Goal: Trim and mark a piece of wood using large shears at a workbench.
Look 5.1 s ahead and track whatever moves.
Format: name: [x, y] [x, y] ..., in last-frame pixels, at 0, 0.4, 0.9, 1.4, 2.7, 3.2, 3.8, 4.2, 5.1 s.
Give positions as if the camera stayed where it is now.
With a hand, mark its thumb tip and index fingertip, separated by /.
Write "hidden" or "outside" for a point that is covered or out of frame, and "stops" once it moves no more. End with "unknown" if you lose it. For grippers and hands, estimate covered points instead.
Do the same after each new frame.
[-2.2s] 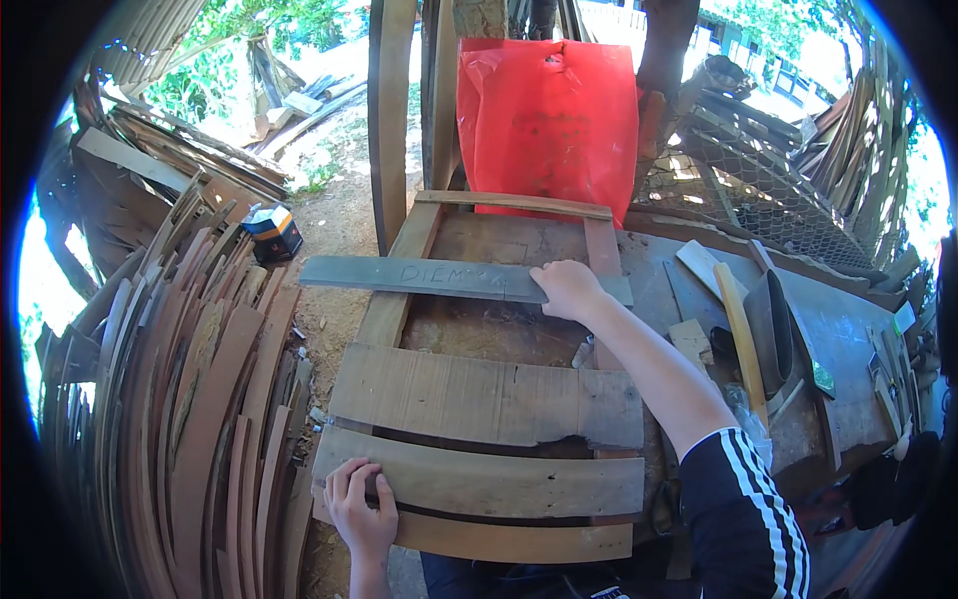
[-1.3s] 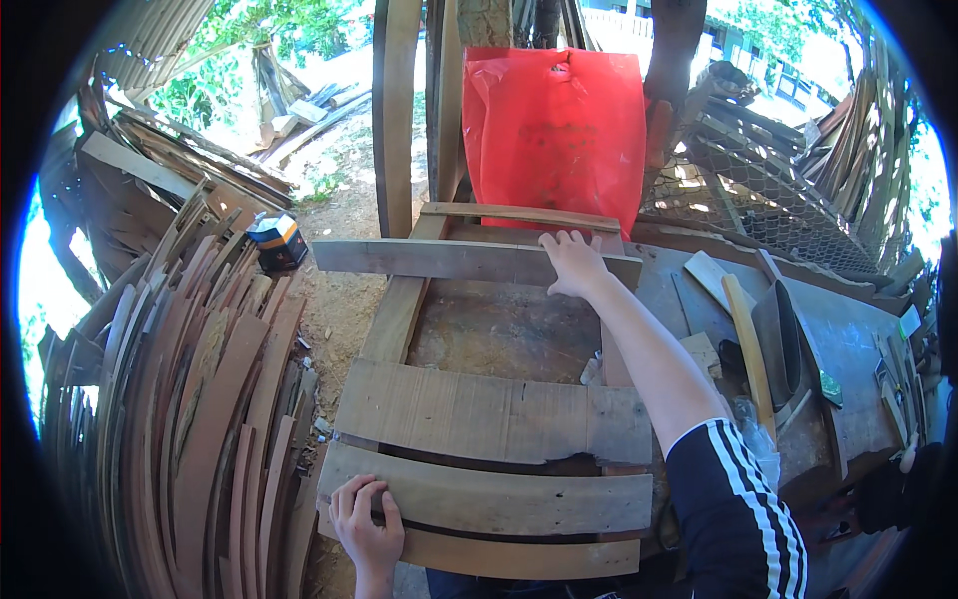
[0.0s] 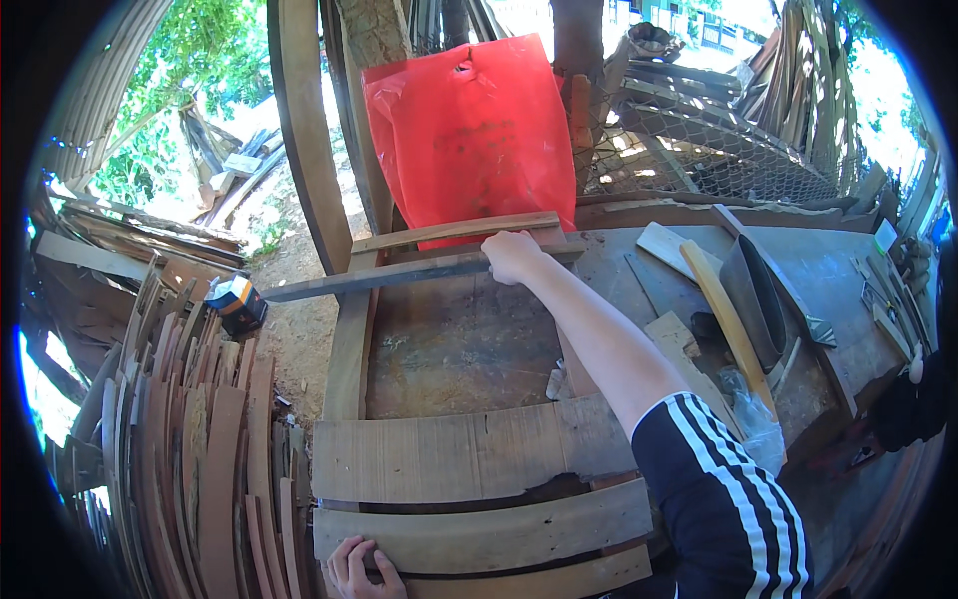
long grey plank with lettering: [419, 271] [422, 264] [432, 258] [449, 266] [661, 402] stops
left hand: [378, 551]/[369, 545] [378, 551]/[370, 545] [377, 550]/[371, 543] [380, 552]/[374, 545] [458, 548]/[409, 517] [388, 564]/[332, 552] [336, 528]/[330, 528] [319, 529]/[315, 532] [324, 534]/[320, 536]
right hand: [498, 273]/[494, 263] [502, 264]/[487, 237] [489, 274]/[482, 228] [521, 278]/[516, 247] [676, 487]/[695, 427] [664, 524]/[668, 483] [628, 538]/[634, 491] [696, 467]/[705, 434] [667, 522]/[698, 457]

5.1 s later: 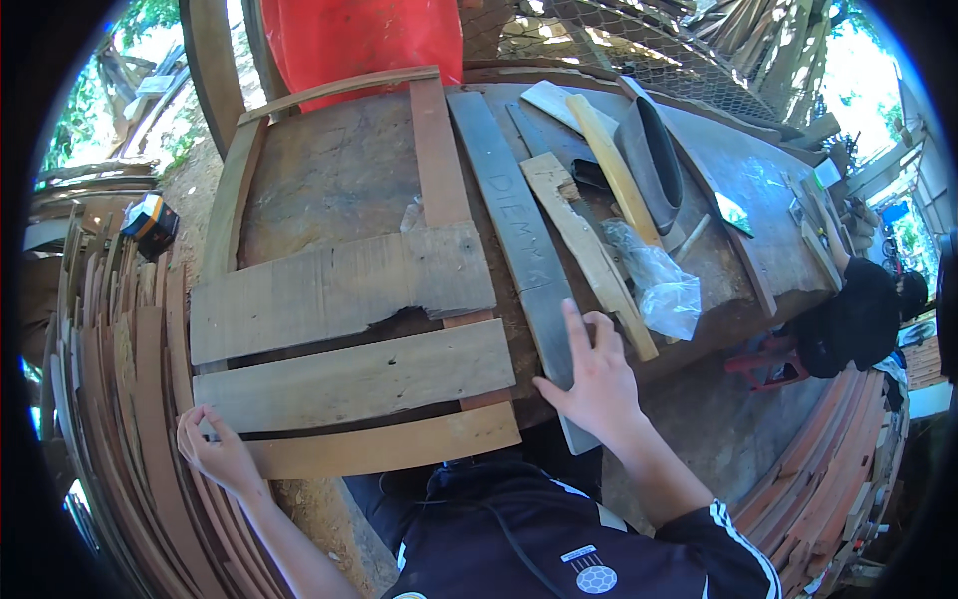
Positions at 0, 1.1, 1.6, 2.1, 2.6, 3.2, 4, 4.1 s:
long grey plank with lettering: [524, 240] [581, 274] [565, 274] [525, 258] stops
large black-handled shears: hidden [540, 338] [411, 386] [368, 316] [374, 307] [372, 306] stops
pale notched wooden stick: [584, 243] [584, 243] [584, 243] [586, 231] [514, 307] [749, 250] [554, 271] [564, 251]
left hand: [205, 409]/[205, 413] [562, 427]/[570, 425] [309, 449]/[282, 465] [297, 329]/[285, 316] [376, 323]/[364, 300] [347, 383]/[294, 310] [319, 350]/[301, 348] [310, 343]/[291, 341]
right hand: [544, 382]/[573, 305] [608, 395]/[614, 335] [608, 345]/[617, 312] [597, 284]/[619, 255] [562, 384]/[565, 361] [606, 386]/[627, 344] [568, 370]/[580, 344] [572, 367]/[584, 335]

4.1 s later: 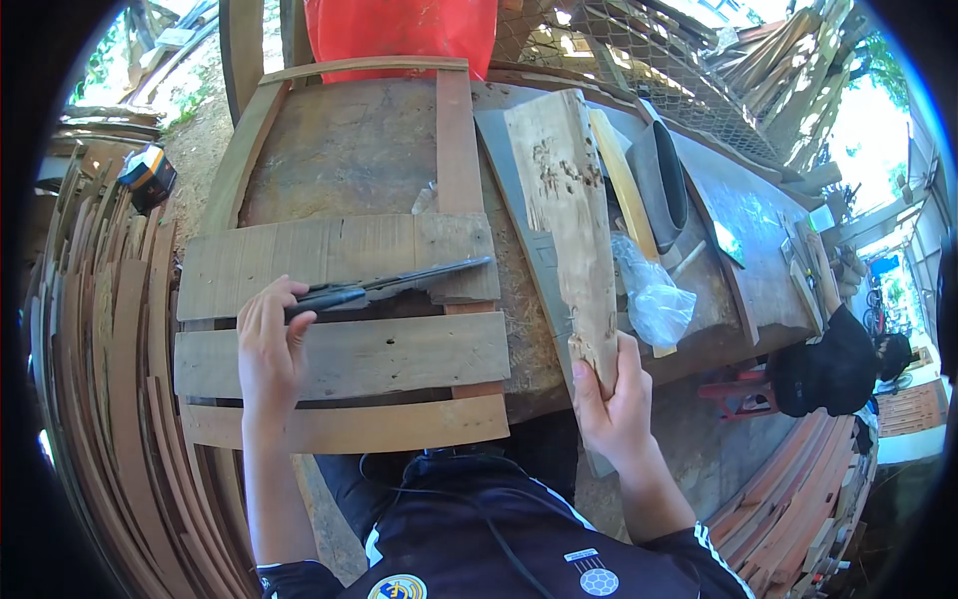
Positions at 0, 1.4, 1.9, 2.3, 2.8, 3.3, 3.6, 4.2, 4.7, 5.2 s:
large black-handled shears: [377, 289] [292, 338] [291, 338] [295, 339] [295, 339] [393, 298] [425, 328] [420, 331] [437, 356] [541, 373]
pale notched wooden stick: [582, 255] [507, 284] [508, 285] [510, 284] [506, 283] [551, 291] [528, 305] [519, 292] [515, 286] [568, 277]
left hand: [312, 311]/[291, 307] [216, 386]/[226, 376] [215, 388]/[221, 377] [220, 397]/[224, 382] [218, 396]/[222, 388] [386, 363]/[356, 385] [431, 436]/[407, 434] [406, 418]/[392, 356] [420, 412]/[390, 366] [568, 438]/[571, 421]
right hand: [574, 367]/[588, 338] [527, 351]/[552, 348] [530, 351]/[557, 346] [533, 353]/[559, 348] [520, 351]/[547, 346] [561, 346]/[569, 362] [551, 377]/[567, 380] [549, 362]/[569, 354] [552, 357]/[565, 350] [587, 350]/[595, 354]

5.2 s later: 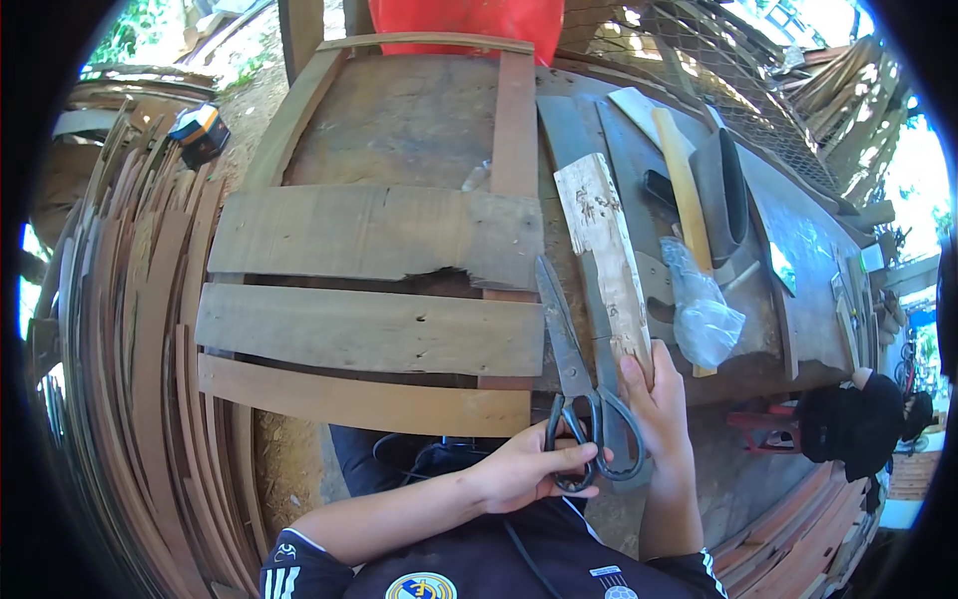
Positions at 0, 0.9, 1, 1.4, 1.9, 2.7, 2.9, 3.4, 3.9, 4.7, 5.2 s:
large black-handled shears: [573, 374] [532, 428] [527, 424] [458, 429] [487, 414] [492, 356] [485, 357] [492, 366] [484, 367] [470, 347] [470, 339]
pale notched wooden stick: [615, 277] [550, 330] [548, 337] [464, 383] [601, 285] [505, 282] [821, 218] [487, 286] [486, 261] [494, 278] [498, 221]
slatted wooden frame: [374, 231] [374, 231] [374, 231] [342, 228] [302, 249] stops
left hand: [589, 448]/[595, 431] [523, 495]/[535, 462] [522, 490]/[532, 457] [496, 504]/[511, 483] [526, 469]/[540, 453] [531, 392]/[546, 394] [523, 395]/[539, 398] [531, 407]/[542, 410] [524, 411]/[539, 414] [510, 385]/[524, 390] [507, 376]/[519, 382]
right hand: [624, 358]/[632, 363] [570, 411]/[553, 379] [560, 415]/[546, 383] [487, 450]/[470, 430] [578, 406]/[578, 375] [571, 353]/[585, 332] [656, 351]/[649, 309] [557, 347]/[581, 326] [557, 351]/[584, 327] [554, 353]/[579, 332] [564, 335]/[579, 312]

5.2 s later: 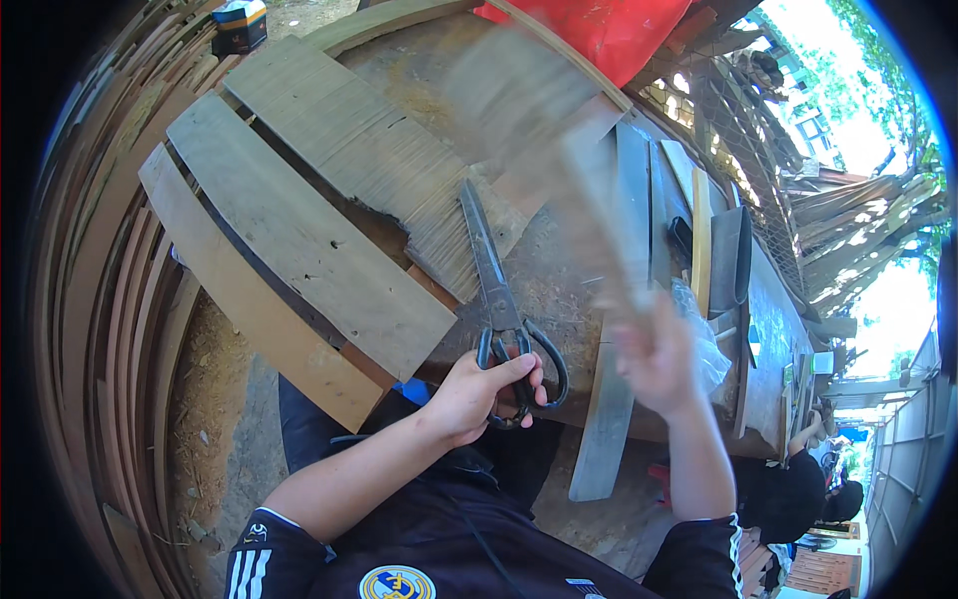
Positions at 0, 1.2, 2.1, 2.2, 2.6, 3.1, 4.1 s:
large black-handled shears: [501, 307] [493, 322] [457, 384] [440, 382] [428, 385] [428, 390] [411, 383]
pale notched wooden stick: [584, 202] [532, 260] [528, 295] [498, 301] [832, 342] [470, 328] [494, 319]
slatted wooden frame: [359, 144] [359, 144] [356, 145] [349, 148] [372, 161] stops
left hand: [530, 355]/[538, 365] [521, 366]/[526, 380] [488, 435]/[493, 450] [473, 431]/[481, 442] [458, 435]/[468, 445] [450, 439]/[459, 450] [434, 431]/[439, 444]
right hand: [615, 326]/[625, 311] [576, 353]/[600, 344] [557, 402]/[576, 393] [540, 410]/[564, 398] [721, 461]/[696, 412] [523, 426]/[551, 412] [538, 439]/[569, 426]

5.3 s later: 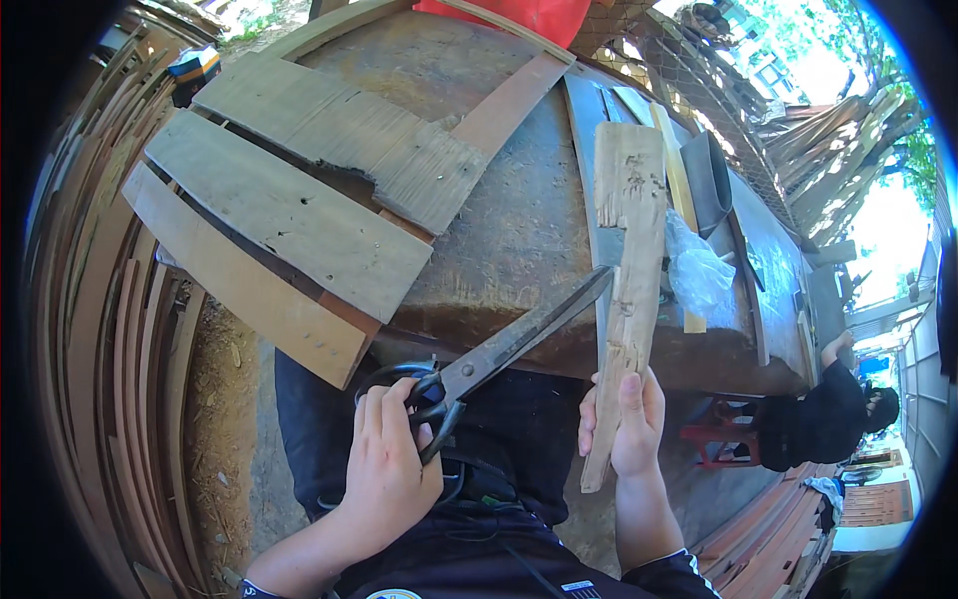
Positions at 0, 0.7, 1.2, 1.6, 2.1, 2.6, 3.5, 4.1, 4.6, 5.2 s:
large black-handled shears: [472, 370] [427, 413] [271, 255] [390, 179] [259, 234] [200, 255] [206, 192] [348, 207] [290, 155] [292, 159]
pale notched wooden stick: [636, 292] [611, 268] [573, 225] [555, 236] [553, 233] [503, 261] [537, 239] [539, 249] stops
left hand: [414, 435]/[414, 385] [387, 449]/[364, 407] [269, 323]/[220, 284] [367, 259]/[325, 190] [252, 294]/[229, 261] [223, 334]/[240, 294] [299, 267]/[227, 217] [359, 264]/[297, 223] [296, 197]/[254, 188] [299, 203]/[249, 181]
right hand: [638, 373]/[601, 377] [620, 354]/[580, 358] [576, 303]/[555, 312] [559, 278]/[542, 293] [566, 285]/[543, 297] [513, 365]/[506, 356] [527, 315]/[523, 316] [529, 322]/[522, 317] [527, 315]/[521, 315] [526, 314]/[522, 318]

